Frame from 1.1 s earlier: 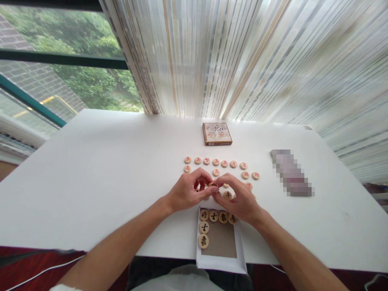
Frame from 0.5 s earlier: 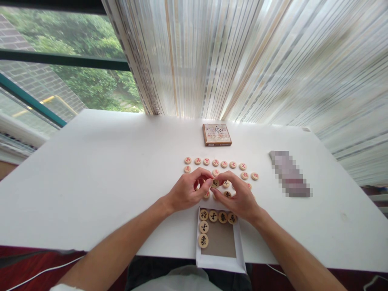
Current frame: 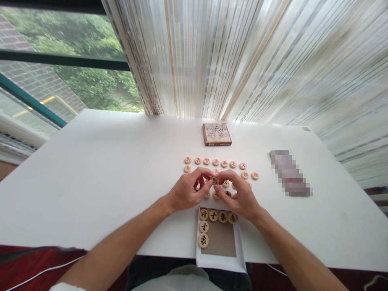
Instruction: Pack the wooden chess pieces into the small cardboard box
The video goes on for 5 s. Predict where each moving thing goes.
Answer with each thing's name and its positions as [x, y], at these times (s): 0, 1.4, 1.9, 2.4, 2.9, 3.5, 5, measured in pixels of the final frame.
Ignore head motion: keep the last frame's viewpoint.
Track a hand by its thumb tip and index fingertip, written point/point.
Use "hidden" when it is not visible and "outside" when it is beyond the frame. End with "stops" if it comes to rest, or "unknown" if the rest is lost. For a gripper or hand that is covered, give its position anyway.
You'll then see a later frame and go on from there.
round wooden chess piece with black horse character: [216, 180] [214, 182] [216, 178] [223, 169] [221, 227] [204, 255] [202, 254]
left hand: [211, 183]/[213, 176] [212, 189]/[215, 181] [212, 184]/[214, 177] [209, 178]/[210, 173] [198, 248]/[204, 229] [202, 267]/[200, 239] [195, 246]/[205, 229]
right hand: [217, 186]/[216, 179] [217, 183]/[218, 181] [222, 180]/[217, 175] [225, 173]/[222, 169] [227, 229]/[221, 225] [211, 256]/[209, 260] [223, 239]/[210, 238]

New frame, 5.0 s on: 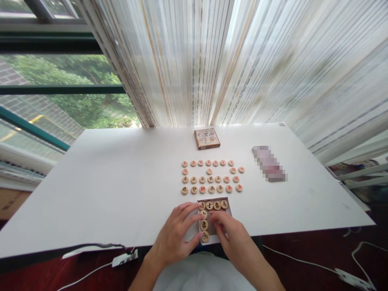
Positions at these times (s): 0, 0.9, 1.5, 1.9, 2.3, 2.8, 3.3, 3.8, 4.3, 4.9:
left hand: [199, 232]/[205, 217] [188, 203]/[191, 198] [166, 153]/[161, 146] [201, 148]/[200, 147] [195, 163]/[195, 156] [180, 176]/[185, 174] [180, 179]/[185, 175] [185, 183]/[187, 180] [185, 191]/[186, 186] [187, 188]/[189, 183]
right hand: [219, 222]/[209, 223] [245, 204]/[239, 203] [251, 194]/[246, 193] stops

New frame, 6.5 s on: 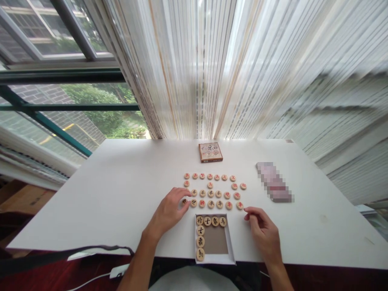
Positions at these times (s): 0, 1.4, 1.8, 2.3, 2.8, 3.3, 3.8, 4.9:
round wooden chess piece with black chariot character: [220, 205] [220, 205] [220, 205] [221, 204] [214, 215] [217, 228] [211, 229] [212, 230]
left hand: [189, 202]/[193, 197] [212, 206]/[213, 203] [221, 206]/[221, 205] [222, 205]/[223, 204] [214, 219]/[218, 212] [217, 236]/[220, 225] [210, 235]/[213, 224] [210, 235]/[213, 223]
right hand: [251, 213]/[246, 210] [251, 214]/[246, 211] [251, 213]/[246, 211] [251, 214]/[246, 211] [247, 218]/[242, 215] [220, 230]/[219, 227] [214, 232]/[211, 226] [215, 235]/[212, 226]

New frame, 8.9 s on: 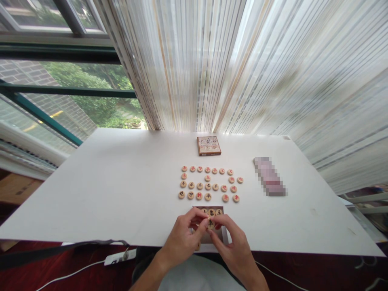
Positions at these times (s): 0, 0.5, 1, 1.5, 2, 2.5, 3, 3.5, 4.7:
round wooden chess piece with black chariot character: [210, 223] [211, 222] [214, 226] [211, 226] [219, 223] [218, 222] [208, 224] [206, 222] [204, 221]
left hand: [209, 219]/[210, 221] [210, 223]/[212, 219] [211, 234]/[215, 224] [209, 233]/[212, 223] [199, 226]/[203, 217] [196, 230]/[200, 227] [196, 229]/[200, 225] [196, 230]/[202, 223] [196, 230]/[200, 221]
right hand: [212, 229]/[209, 221] [214, 229]/[211, 220] [213, 226]/[213, 226] [215, 223]/[211, 223] [222, 224]/[219, 218] [218, 225]/[217, 219] [208, 226]/[202, 222] [209, 224]/[205, 224] [207, 224]/[203, 226]

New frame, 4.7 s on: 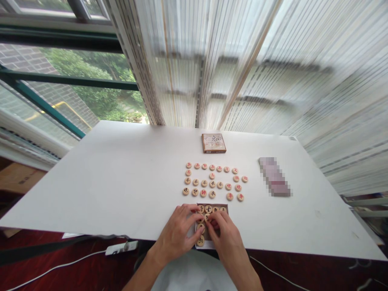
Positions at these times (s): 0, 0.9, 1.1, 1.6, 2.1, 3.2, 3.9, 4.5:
left hand: [199, 227]/[204, 219] [200, 227]/[206, 219] [198, 226]/[209, 218] [197, 227]/[209, 219] [197, 228]/[212, 219] [192, 222]/[200, 220] [193, 223]/[201, 224] [195, 227]/[200, 232]
right hand: [211, 221]/[207, 223] [212, 223]/[205, 220] [214, 224]/[206, 220] [211, 224]/[205, 221] [216, 223]/[211, 222] [212, 225]/[208, 224] [210, 222]/[209, 226] [209, 232]/[206, 235]

